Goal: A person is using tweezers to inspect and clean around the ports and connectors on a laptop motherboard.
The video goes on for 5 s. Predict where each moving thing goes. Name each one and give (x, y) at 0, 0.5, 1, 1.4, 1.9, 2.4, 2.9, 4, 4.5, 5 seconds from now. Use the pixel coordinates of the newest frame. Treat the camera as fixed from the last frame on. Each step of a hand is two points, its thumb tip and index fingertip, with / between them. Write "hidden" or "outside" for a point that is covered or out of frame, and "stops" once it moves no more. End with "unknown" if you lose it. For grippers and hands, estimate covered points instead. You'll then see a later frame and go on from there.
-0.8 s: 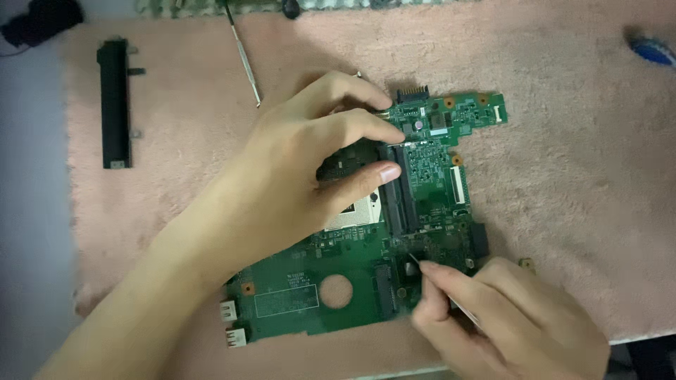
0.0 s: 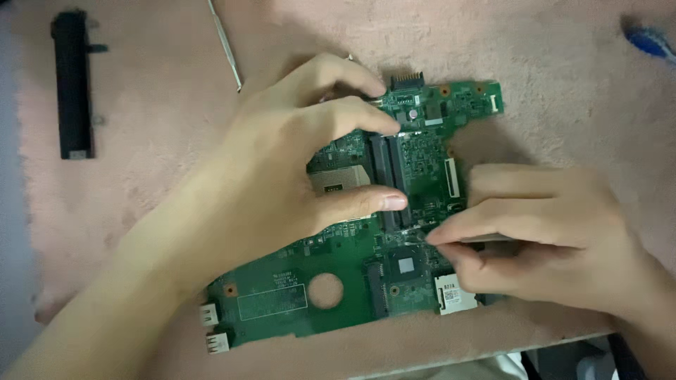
thin metal tweezers: (481, 240) (476, 245) (505, 241) (501, 245) (502, 248) (523, 250) (500, 264) hidden (486, 300) (463, 308)
right hand: (444, 231)/(435, 240) (448, 244)/(433, 238) (474, 241)/(447, 232) (467, 247)/(449, 239) (465, 253)/(453, 246) (487, 252)/(469, 242) (480, 265)/(455, 254) (484, 270)/(455, 272) (454, 288)/(442, 286) (431, 297)/(422, 294)

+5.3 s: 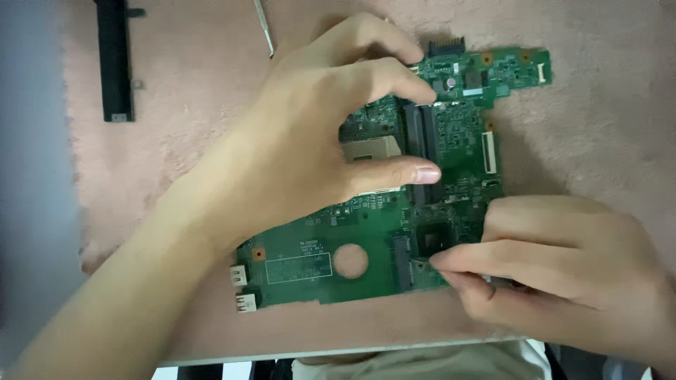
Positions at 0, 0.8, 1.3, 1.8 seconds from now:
thin metal tweezers: (486, 277) (483, 283) (486, 289) (486, 292)

